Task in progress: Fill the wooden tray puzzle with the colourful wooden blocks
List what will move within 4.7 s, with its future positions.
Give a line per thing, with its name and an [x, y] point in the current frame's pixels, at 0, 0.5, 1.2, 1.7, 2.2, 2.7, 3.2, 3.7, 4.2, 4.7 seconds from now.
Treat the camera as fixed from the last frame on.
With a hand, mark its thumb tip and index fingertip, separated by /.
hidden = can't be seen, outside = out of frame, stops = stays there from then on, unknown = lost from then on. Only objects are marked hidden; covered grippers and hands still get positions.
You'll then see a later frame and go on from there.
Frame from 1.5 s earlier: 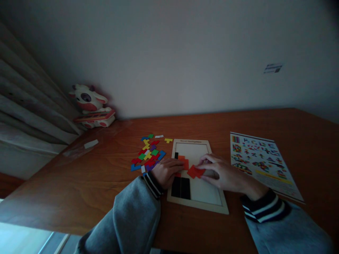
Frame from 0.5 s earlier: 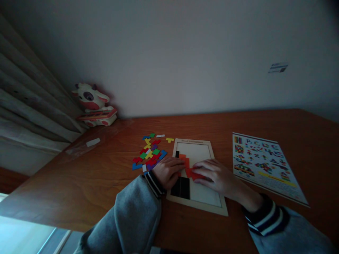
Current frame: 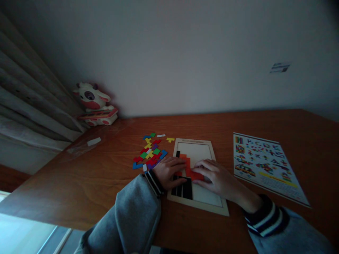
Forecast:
orange puzzle block: [196, 174] [199, 175] [195, 169] [195, 171] [193, 169] [191, 165] [191, 164] [191, 162] [191, 161] [193, 164]
left hand: [186, 182]/[188, 167] [185, 181]/[188, 168] [184, 180]/[188, 169] [184, 180]/[188, 169] [184, 180]/[188, 169] [184, 180]/[188, 169] [184, 180]/[188, 170] [183, 181]/[189, 169] [180, 181]/[189, 169] [181, 174]/[185, 167]
right hand: [195, 181]/[191, 172] [200, 181]/[194, 172] [198, 178]/[192, 173] [198, 179]/[191, 176] [197, 175]/[191, 169] [195, 171]/[190, 165] [195, 170]/[190, 165] [192, 183]/[187, 169] [188, 187]/[187, 168] [203, 168]/[200, 162]

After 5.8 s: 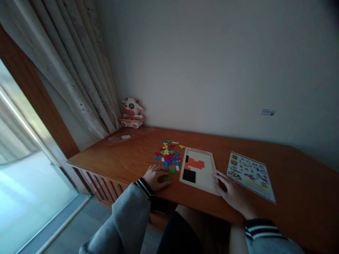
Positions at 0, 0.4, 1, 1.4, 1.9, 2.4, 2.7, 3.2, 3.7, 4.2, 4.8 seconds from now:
purple puzzle block: hidden hidden hidden hidden hidden [189, 152] [192, 153] [193, 156] [190, 155] [182, 160] [176, 165]
left hand: [170, 183]/[169, 175] [169, 181]/[168, 175] [173, 157]/[170, 154] [173, 150]/[173, 150] [172, 150]/[173, 148] [176, 153]/[176, 151] [177, 155]/[177, 154] [176, 154]/[177, 153] [177, 159]/[180, 158] [176, 158]/[180, 156] [177, 157]/[178, 153]
right hand: [215, 182]/[212, 175] [216, 183]/[213, 176] [213, 178]/[212, 171] [188, 160]/[186, 159] [172, 160]/[171, 159] [191, 153]/[189, 152] [194, 154]/[192, 153] [194, 156]/[193, 157] [192, 156]/[191, 156] [186, 162]/[183, 161] [190, 157]/[187, 156]

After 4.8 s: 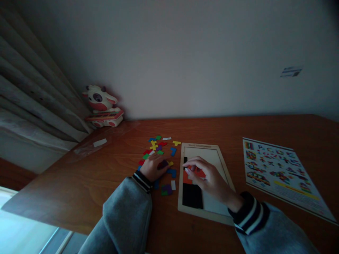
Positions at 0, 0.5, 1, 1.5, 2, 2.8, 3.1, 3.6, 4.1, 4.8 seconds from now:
yellow T-shaped block: [170, 164] [180, 168] [183, 168] [195, 179] stops
left hand: [170, 165]/[171, 158] [180, 172]/[180, 164] [181, 171]/[180, 167] [186, 188]/[188, 182] [187, 193]/[190, 181] [187, 191]/[192, 181] [187, 191]/[191, 181] [187, 188]/[189, 180] [158, 158]/[158, 152] [157, 159]/[157, 152]
right hand: [188, 170]/[184, 168] [187, 174]/[182, 171] [187, 174]/[184, 168] [203, 179]/[197, 179] [200, 182]/[192, 180] [203, 174]/[195, 171] [202, 174]/[197, 168] [198, 181]/[195, 171] [201, 173]/[198, 168] [202, 172]/[198, 167]

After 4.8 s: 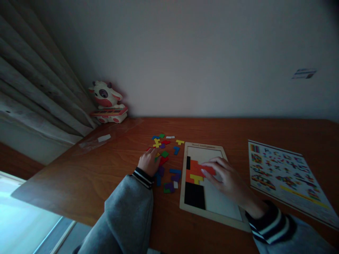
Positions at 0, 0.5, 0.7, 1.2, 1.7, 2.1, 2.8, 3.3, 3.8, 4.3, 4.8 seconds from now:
yellow puzzle block: [158, 155] [159, 151] [165, 150] [194, 176] [211, 160] [208, 174] [206, 184] stops
left hand: [160, 156]/[160, 149] [161, 157]/[164, 149] [168, 158]/[171, 153] [188, 175]/[190, 177] [174, 159]/[177, 159] [174, 161]/[177, 160] [182, 173]/[186, 173] [182, 174]/[186, 173] [182, 173]/[186, 171] [168, 178]/[170, 159] [170, 169]/[172, 162]
right hand: [205, 172]/[201, 167] [205, 173]/[201, 168] [204, 173]/[201, 168] [201, 177]/[197, 176] [216, 161]/[210, 157] [215, 177]/[206, 174] [215, 189]/[203, 188] [212, 186]/[202, 182] [211, 180]/[205, 171] [213, 176]/[208, 168] [212, 176]/[206, 167]

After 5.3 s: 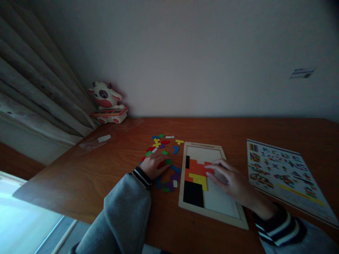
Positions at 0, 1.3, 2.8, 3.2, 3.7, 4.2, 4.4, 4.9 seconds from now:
green square blocks: hidden [148, 148] [202, 171] [205, 171] [205, 172] [214, 194] [212, 201] [212, 202]
left hand: [169, 165]/[171, 159] [151, 150]/[150, 146] [201, 179]/[204, 172] [203, 179]/[207, 172] [202, 179]/[206, 170] [201, 179]/[206, 176] [200, 179]/[204, 178] [200, 179]/[204, 179]
right hand: [211, 175]/[204, 168] [209, 177]/[205, 171] [205, 175]/[198, 168] [207, 173]/[203, 167] [209, 171]/[203, 167] [218, 193]/[214, 192] [214, 201]/[213, 203] [213, 199]/[213, 203]

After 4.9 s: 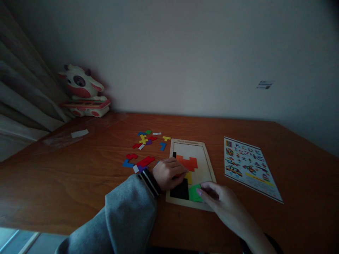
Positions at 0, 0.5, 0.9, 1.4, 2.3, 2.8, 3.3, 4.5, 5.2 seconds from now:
green square blocks: [195, 193] [186, 156] [182, 158] [183, 165] [185, 163] [191, 157] [201, 147] [214, 153] [213, 153]
left hand: [185, 173]/[189, 173] [185, 163]/[185, 160] [183, 159]/[186, 157] [185, 163]/[186, 162] [186, 168]/[189, 165] [184, 162]/[187, 160] [148, 164]/[147, 158] [147, 163]/[144, 158] [149, 170]/[153, 163]
right hand: [197, 191]/[196, 194] [189, 157]/[185, 153] [185, 162]/[180, 152] [186, 166]/[177, 157] [186, 170]/[183, 155] [191, 162]/[189, 149] [199, 151]/[200, 143] [210, 153]/[213, 152] [210, 152]/[212, 152]

